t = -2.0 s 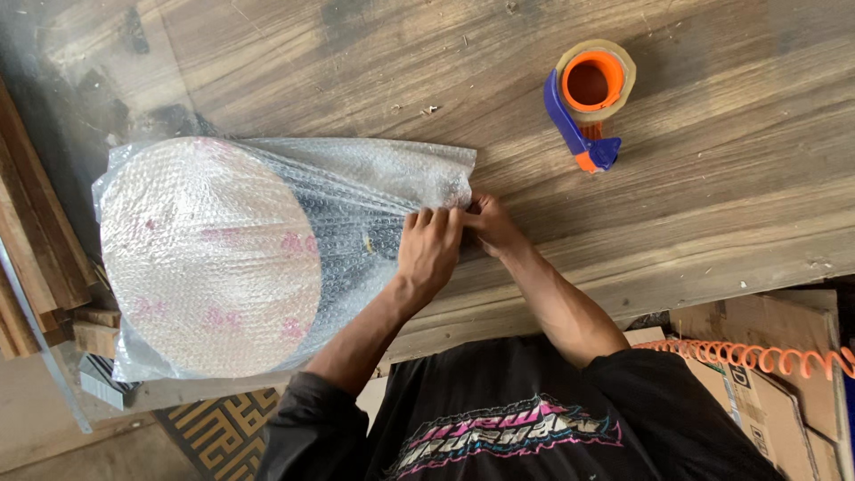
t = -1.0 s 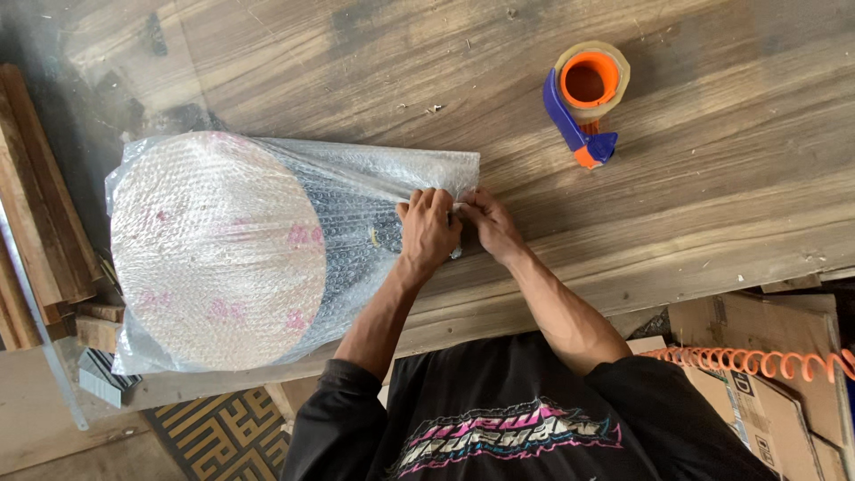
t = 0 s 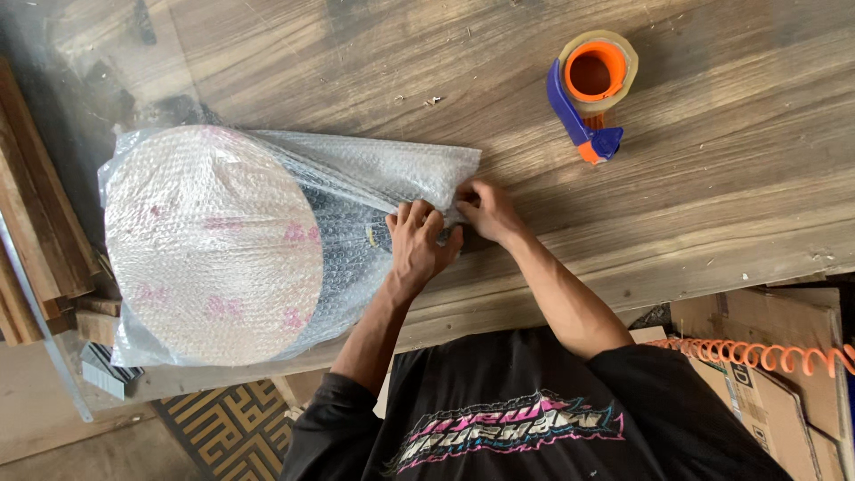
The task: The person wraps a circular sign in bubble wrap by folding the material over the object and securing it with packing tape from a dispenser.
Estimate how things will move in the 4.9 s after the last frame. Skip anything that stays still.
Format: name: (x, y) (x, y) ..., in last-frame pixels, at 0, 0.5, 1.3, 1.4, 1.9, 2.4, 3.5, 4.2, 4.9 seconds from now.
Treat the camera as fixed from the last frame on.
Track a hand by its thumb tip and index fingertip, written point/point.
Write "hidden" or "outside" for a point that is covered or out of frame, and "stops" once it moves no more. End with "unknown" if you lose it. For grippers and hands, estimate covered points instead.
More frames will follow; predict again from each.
round sign in bubble wrap: (270, 240) (270, 242) (276, 251) (274, 250) (272, 255) (272, 255) (249, 261) (258, 250) (258, 254)
blue and orange tape dispenser: (589, 94) (589, 94) (592, 98) (579, 130) (563, 197) (553, 217) (543, 236) (518, 216) (521, 222)
left hand: (459, 227)/(438, 236) (440, 224)/(441, 220) (501, 216)/(497, 212) (509, 219)/(505, 213) (503, 239)/(518, 230) (478, 240)/(491, 247) (447, 244)/(437, 193) (447, 260)/(456, 219) (457, 243)/(444, 228)
right hand: (455, 205)/(455, 194) (455, 212)/(453, 203) (564, 148)/(599, 96) (543, 165)/(586, 123) (552, 182)/(561, 187) (555, 196)/(572, 201) (535, 223)/(557, 226) (500, 212)/(525, 210) (504, 208)/(523, 218)

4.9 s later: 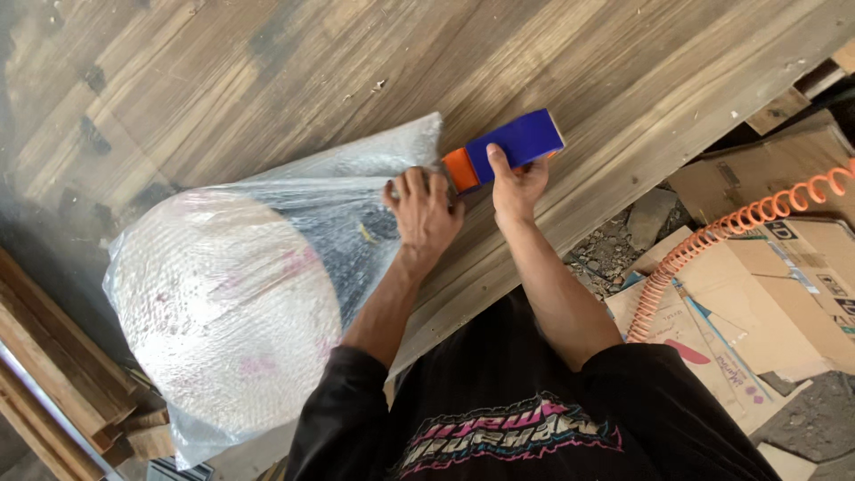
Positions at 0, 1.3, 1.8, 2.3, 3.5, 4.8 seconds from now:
round sign in bubble wrap: (274, 281) (260, 271) (255, 266) (265, 273) (270, 278) (270, 278)
blue and orange tape dispenser: (505, 148) (490, 132) (486, 144) (486, 144) (494, 158) (570, 84)
left hand: (456, 201)/(437, 189) (423, 217)/(418, 209) (436, 211)/(409, 164) (419, 200)/(399, 176) (429, 207)/(445, 211) (539, 215)/(536, 207)
right hand: (484, 147)/(506, 148) (455, 159)/(467, 137) (406, 132)/(406, 162) (430, 153)/(436, 160) (473, 193)/(483, 165) (587, 34)/(579, 65)

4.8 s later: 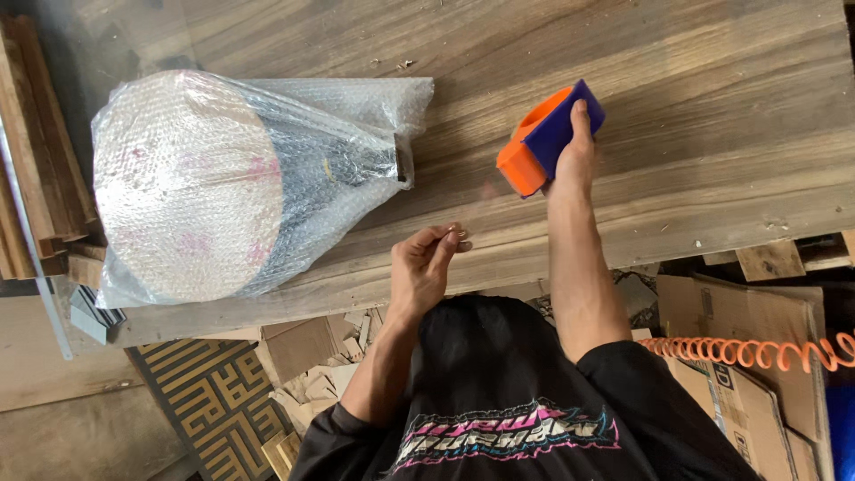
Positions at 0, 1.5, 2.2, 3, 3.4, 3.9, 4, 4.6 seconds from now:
blue and orange tape dispenser: (550, 138) (504, 155) stops
strip of clear packing tape: (478, 214) (376, 227) (350, 231) (400, 202) (404, 188) hidden hidden hidden
left hand: (458, 235)/(461, 228) (361, 213)/(364, 207) (362, 250)/(364, 239) (384, 196)/(387, 195) (389, 173)/(394, 178) (406, 182)/(400, 184) (409, 182)/(401, 184) (406, 178)/(404, 179)
right hand: (580, 100)/(567, 125) (385, 263)/(372, 228) (352, 273)/(366, 193) (403, 215)/(411, 218) (408, 196)/(420, 200) (417, 189)/(420, 197) (416, 191)/(422, 192) (410, 181)/(409, 181)

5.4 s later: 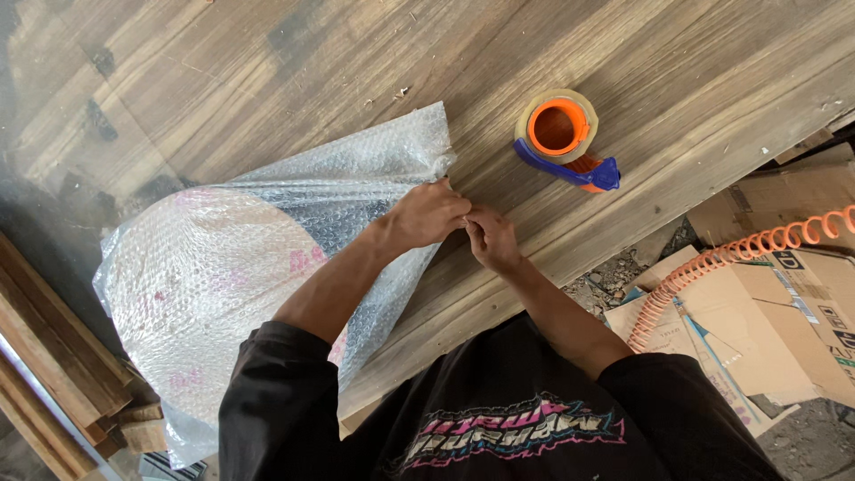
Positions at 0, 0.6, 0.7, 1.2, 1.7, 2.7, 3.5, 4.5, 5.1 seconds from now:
round sign in bubble wrap: (274, 281) (274, 284) (274, 285) (272, 287) (273, 288) (276, 291) (271, 291) (259, 316) (250, 322)
left hand: (463, 222)/(457, 221) (466, 225)/(458, 225) (466, 222)/(458, 229) (456, 246)/(448, 249) (458, 224)/(454, 224) (430, 181)/(398, 161) (436, 185)/(413, 152) (448, 229)/(407, 193) (375, 253)/(316, 255)
right hand: (467, 218)/(464, 218) (464, 223)/(464, 224) (460, 225)/(464, 224) (456, 231)/(461, 236) (460, 222)/(465, 225) (447, 186)/(445, 189) (444, 174)/(446, 166) (387, 192)/(393, 191) (385, 196)/(389, 185)

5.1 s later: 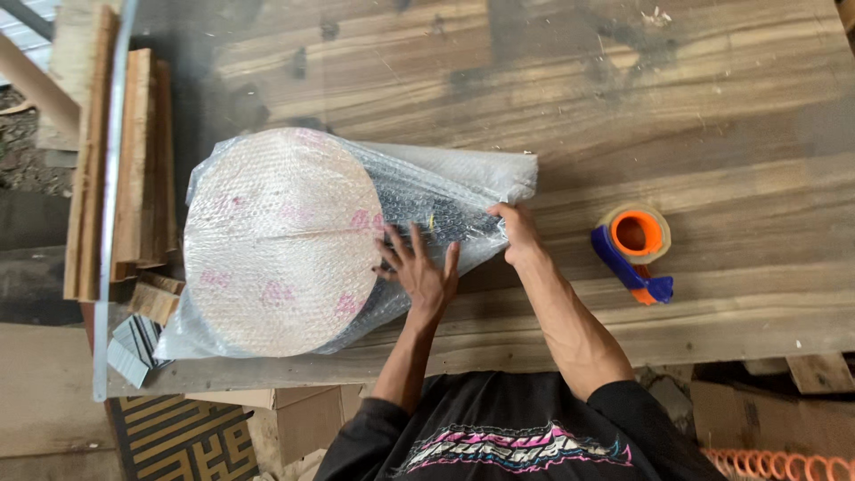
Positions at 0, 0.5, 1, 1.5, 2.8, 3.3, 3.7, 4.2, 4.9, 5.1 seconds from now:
round sign in bubble wrap: (331, 240) (396, 75) (452, 92) (433, 115) (444, 129) (423, 152) (417, 163) (416, 168) stops
blue and orange tape dispenser: (632, 249) (632, 249) (632, 249) (632, 249) (632, 249) (632, 249) (632, 249) (638, 256) (526, 239) (523, 231)
left hand: (457, 244)/(412, 220) (476, 184)/(418, 133) (413, 176)/(411, 129) (352, 233)/(388, 214) (429, 206)/(408, 196) (391, 238)/(391, 249) (387, 244)/(356, 224) (396, 236)/(366, 227) (512, 258)/(500, 238) (516, 272)/(515, 254)
right hand: (486, 209)/(490, 206) (498, 186)/(575, 116) (465, 238)/(466, 203) (428, 263)/(422, 256) (446, 274)/(454, 230) (431, 306)/(430, 270) (554, 246)/(591, 212) (597, 248)/(622, 228) (508, 222)/(542, 195) (509, 199)/(543, 181)

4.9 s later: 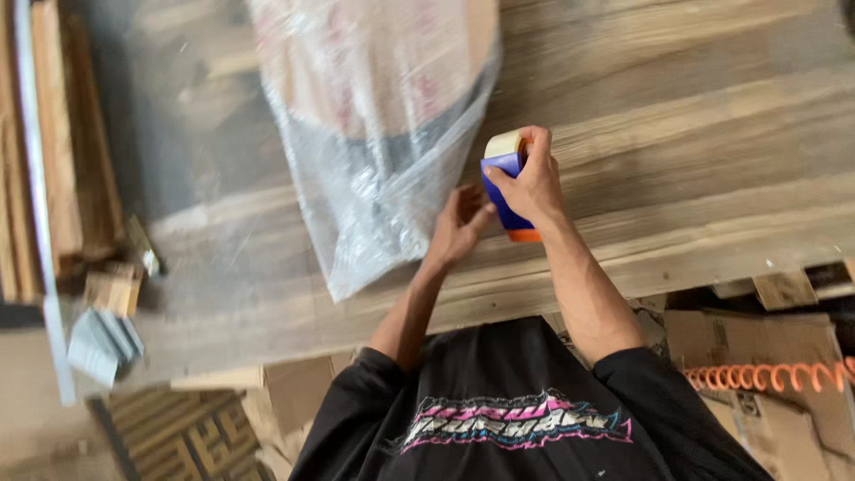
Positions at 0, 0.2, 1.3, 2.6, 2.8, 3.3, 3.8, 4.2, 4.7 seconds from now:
round sign in bubble wrap: (378, 114) (378, 114) (378, 114) (378, 114) (378, 114) (384, 110) (384, 117) (379, 111) (363, 130)
blue and orange tape dispenser: (509, 187) (504, 177) (515, 168) (562, 87) (536, 78) (514, 75) (501, 70) (497, 71) (474, 96)
left hand: (495, 209)/(480, 189) (500, 224)/(498, 205) (459, 199)/(469, 197) (402, 199)/(400, 197) (395, 197)/(390, 196) (384, 201)/(375, 197) (361, 195)/(358, 197) (418, 169)/(393, 137) (425, 220)/(384, 167)
right hand: (488, 170)/(524, 136) (488, 144)/(524, 120) (532, 120)/(558, 131) (608, 54)/(627, 61) (575, 43)/(595, 50) (549, 43)/(572, 51) (513, 50)/(556, 46) (502, 53)/(553, 45) (479, 83)/(529, 58)

